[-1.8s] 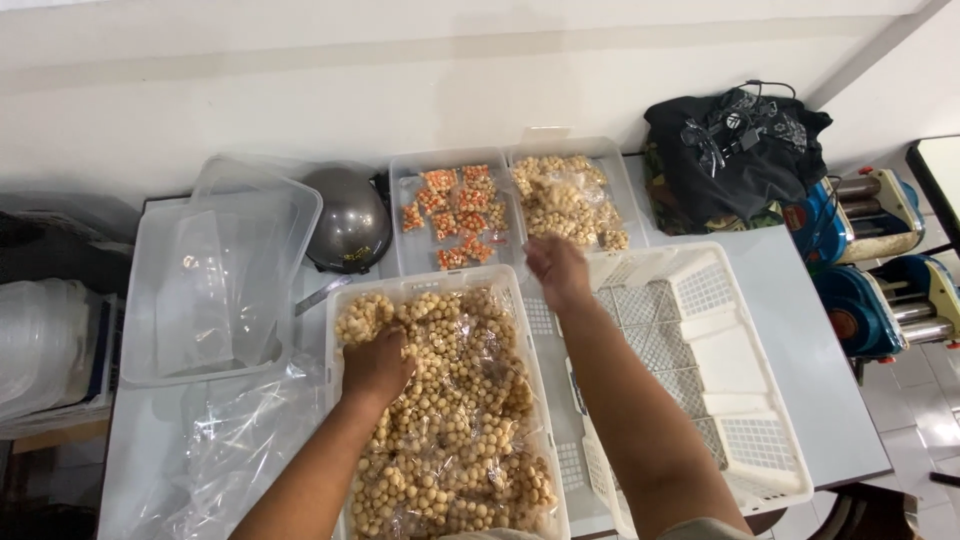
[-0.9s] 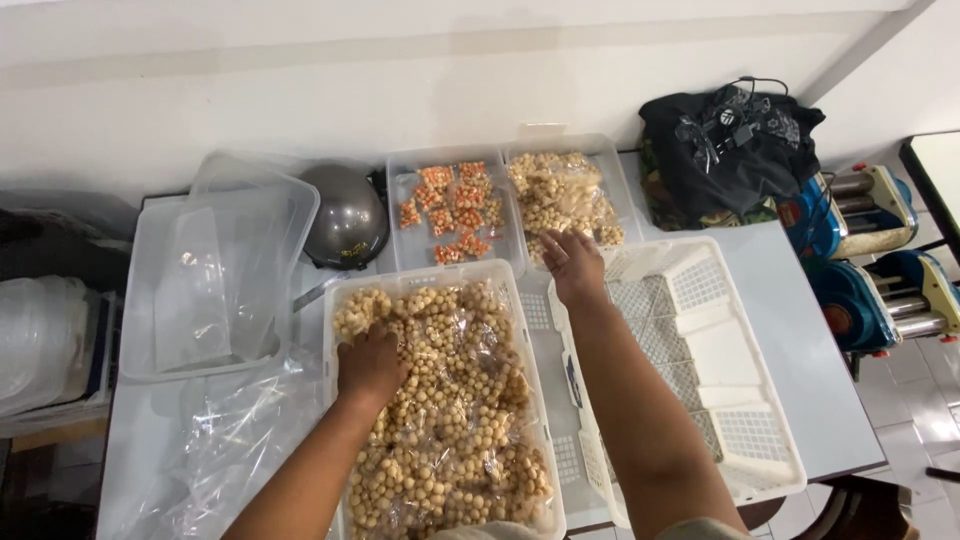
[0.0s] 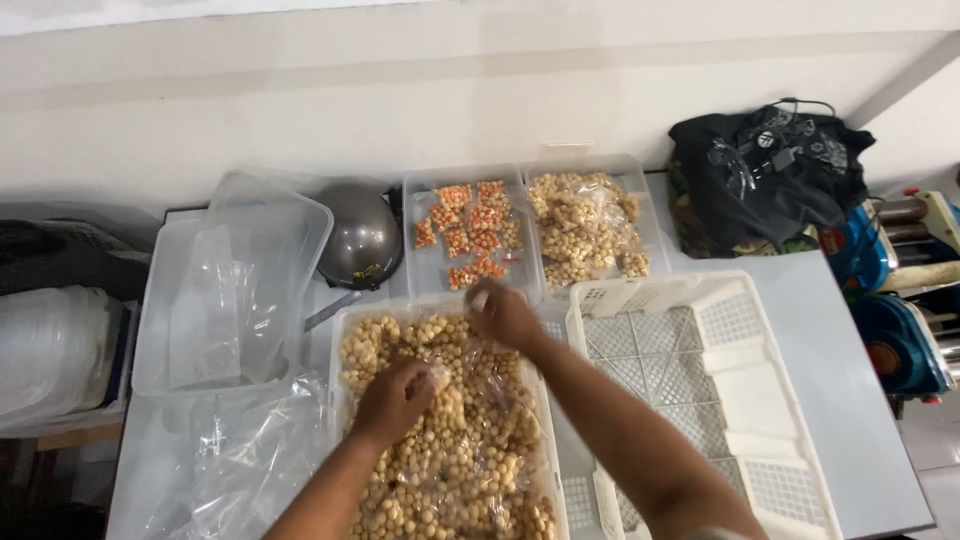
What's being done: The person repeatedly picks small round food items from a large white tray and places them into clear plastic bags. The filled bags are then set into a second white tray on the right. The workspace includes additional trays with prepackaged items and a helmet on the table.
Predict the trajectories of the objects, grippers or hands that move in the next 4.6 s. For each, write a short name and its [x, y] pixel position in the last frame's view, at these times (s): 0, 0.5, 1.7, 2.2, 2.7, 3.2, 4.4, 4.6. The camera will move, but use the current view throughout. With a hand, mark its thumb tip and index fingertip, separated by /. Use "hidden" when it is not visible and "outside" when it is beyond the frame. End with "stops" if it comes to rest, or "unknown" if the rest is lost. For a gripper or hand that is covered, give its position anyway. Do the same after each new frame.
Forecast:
small bag of beige snack balls: [480, 300] [559, 205] hidden hidden hidden hidden hidden hidden
small bag of beige snack balls: [435, 381] [435, 381] [565, 268] hidden hidden hidden hidden hidden
small bag of beige snack balls: hidden hidden [409, 414] [434, 405] [547, 286] hidden hidden hidden
small bag of beige snack balls: hidden hidden hidden hidden [399, 398] [440, 417] hidden hidden
small bag of beige snack balls: hidden hidden hidden hidden hidden hidden [481, 347] [456, 391]
left hand: [430, 384]/[430, 377] [445, 372]/[438, 371] [416, 430]/[408, 402] [428, 416]/[418, 411] [422, 448]/[411, 412] [444, 422]/[434, 415] [430, 463]/[423, 439] [426, 430]/[427, 412]
right hand: [469, 302]/[466, 293] [546, 217]/[558, 190] [573, 288]/[560, 288] [449, 430]/[444, 375] [541, 317]/[569, 297] [446, 436]/[450, 397] [473, 371]/[489, 325] [462, 376]/[471, 386]

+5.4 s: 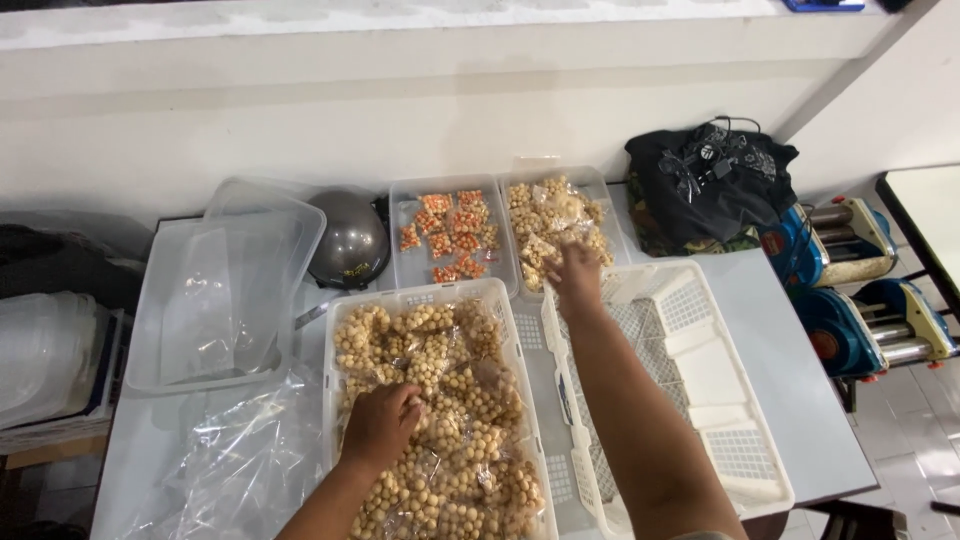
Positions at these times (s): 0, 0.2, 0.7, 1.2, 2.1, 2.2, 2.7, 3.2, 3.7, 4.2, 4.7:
small bag of beige snack balls: [579, 237] [587, 184] [587, 184] [587, 184] [587, 184] [587, 184] hidden hidden hidden hidden hidden
small bag of beige snack balls: [417, 402] [429, 386] [533, 227] hidden hidden hidden hidden hidden hidden hidden hidden
small bag of beige snack balls: hidden hidden hidden [446, 421] [437, 359] [439, 357] hidden hidden hidden hidden hidden
small bag of beige snack balls: hidden hidden hidden hidden hidden hidden [451, 413] [460, 356] hidden hidden hidden
small bag of beige snack balls: hidden hidden hidden hidden hidden hidden hidden hidden hidden [462, 372] [479, 339]
small bag of beige snack balls: hidden hidden hidden hidden hidden hidden hidden hidden [452, 427] [433, 383] [414, 348]
left hand: [421, 406]/[421, 392] [431, 379]/[429, 379] [439, 418]/[436, 406] [443, 442]/[444, 423] [437, 377]/[431, 368] [440, 372]/[432, 357] [432, 432]/[450, 403] [462, 389]/[446, 345] [445, 449]/[442, 439] [421, 376]/[425, 376] [410, 345]/[413, 344]
right hand: [559, 250]/[566, 248] [470, 345]/[463, 344] [545, 258]/[543, 253] [455, 436]/[439, 426] [456, 377]/[447, 368] [452, 376]/[447, 376] [512, 296]/[506, 300] [473, 352]/[471, 360] [486, 333]/[480, 316] [460, 396]/[464, 383] [502, 335]/[497, 339]

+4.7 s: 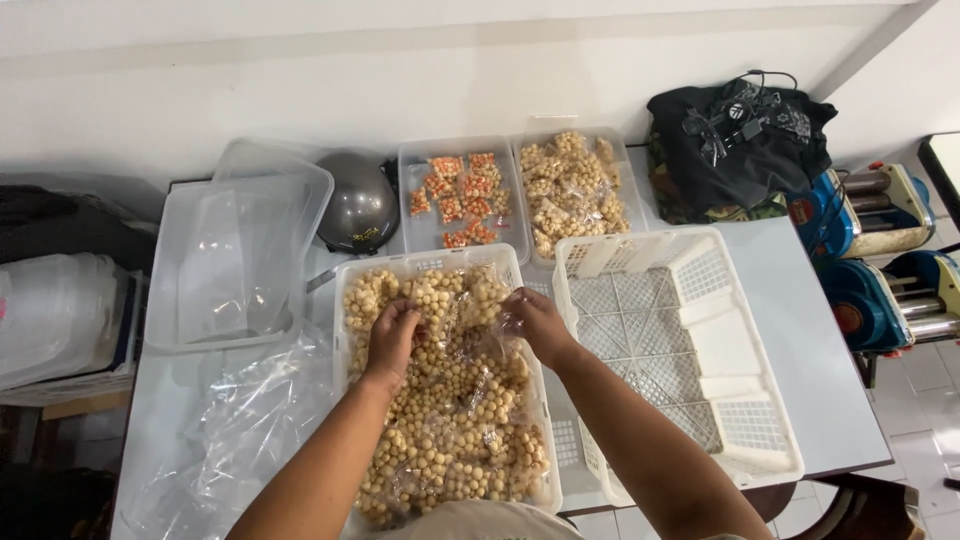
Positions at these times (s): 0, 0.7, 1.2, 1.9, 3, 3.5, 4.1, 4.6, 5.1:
small bag of beige snack balls: [420, 312] [464, 316] hidden hidden hidden hidden hidden hidden hidden
small bag of beige snack balls: hidden hidden hidden [447, 359] [597, 194] [636, 211] hidden hidden hidden
small bag of beige snack balls: hidden hidden hidden hidden hidden hidden hidden [452, 379] [508, 286]
left hand: [417, 309]/[420, 309] [465, 325]/[457, 309] [423, 357]/[418, 335] [401, 368]/[380, 329] [440, 377]/[440, 332] [432, 365]/[430, 336] [446, 361]/[436, 346] [440, 390]/[446, 389] [428, 375]/[407, 340]
right hand: [509, 301]/[505, 305] [477, 329]/[469, 312] [522, 259]/[521, 252] [462, 371]/[455, 342] [613, 195]/[619, 189] [660, 192]/[678, 192] [461, 349]/[459, 344] [512, 306]/[502, 293] [516, 289]/[503, 312]

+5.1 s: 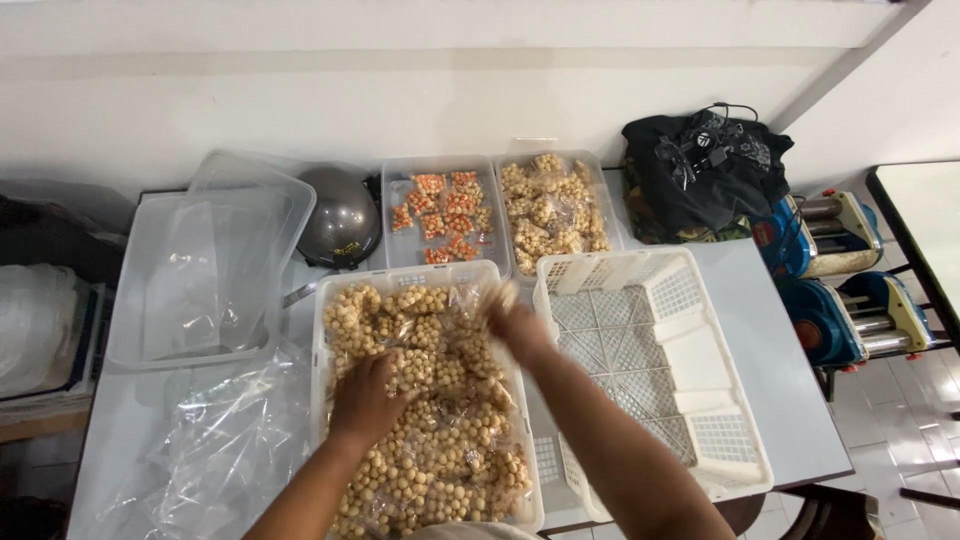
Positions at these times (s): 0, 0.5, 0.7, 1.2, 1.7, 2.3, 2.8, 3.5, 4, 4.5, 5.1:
small bag of beige snack balls: hidden hidden [455, 369] [469, 360] [562, 230] hidden hidden hidden hidden hidden hidden
small bag of beige snack balls: hidden hidden [400, 376] [403, 379] [386, 387] [516, 237] hidden hidden hidden hidden hidden
small bag of beige snack balls: hidden hidden hidden hidden hidden hidden [427, 367] [545, 182] hidden hidden hidden
small bag of beige snack balls: hidden hidden hidden hidden hidden hidden hidden [428, 403] [462, 296] hidden hidden
left hand: [414, 390]/[392, 353] [388, 384]/[385, 379] [388, 393]/[385, 386] [392, 399]/[390, 377] [383, 392]/[384, 381] [422, 391]/[415, 356] [434, 386]/[433, 355] [426, 412]/[420, 405] [438, 363]/[428, 340] [445, 394]/[439, 380] [413, 423]/[406, 419]
right hand: [505, 303]/[491, 325] [454, 366]/[457, 341] [448, 394]/[458, 347] [475, 358]/[477, 346] [551, 243]/[560, 238] [517, 265]/[515, 266] [440, 377]/[436, 350] [539, 226]/[534, 227] [480, 303]/[471, 314] [457, 374]/[446, 354] [444, 386]/[448, 378]

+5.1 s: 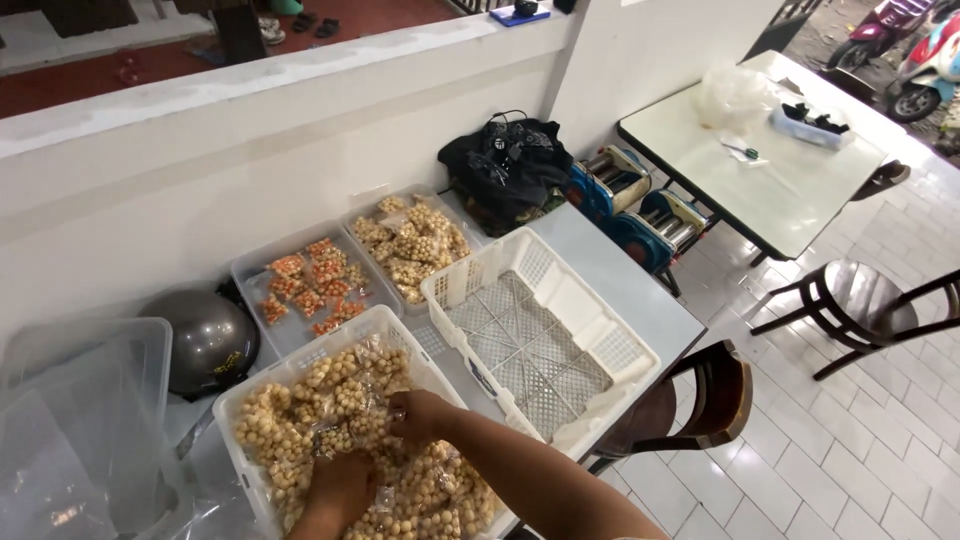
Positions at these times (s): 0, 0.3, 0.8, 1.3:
small bag of beige snack balls: [381, 418] [382, 423] [401, 290] hidden
small bag of beige snack balls: hidden [345, 453] [369, 445] [359, 393]
left hand: [380, 478]/[372, 480] [399, 491]/[378, 480] [383, 456]/[367, 441] [364, 396]/[353, 392]
right hand: [393, 428]/[393, 420] [393, 435]/[393, 421] [407, 305]/[407, 296] [378, 385]/[373, 384]

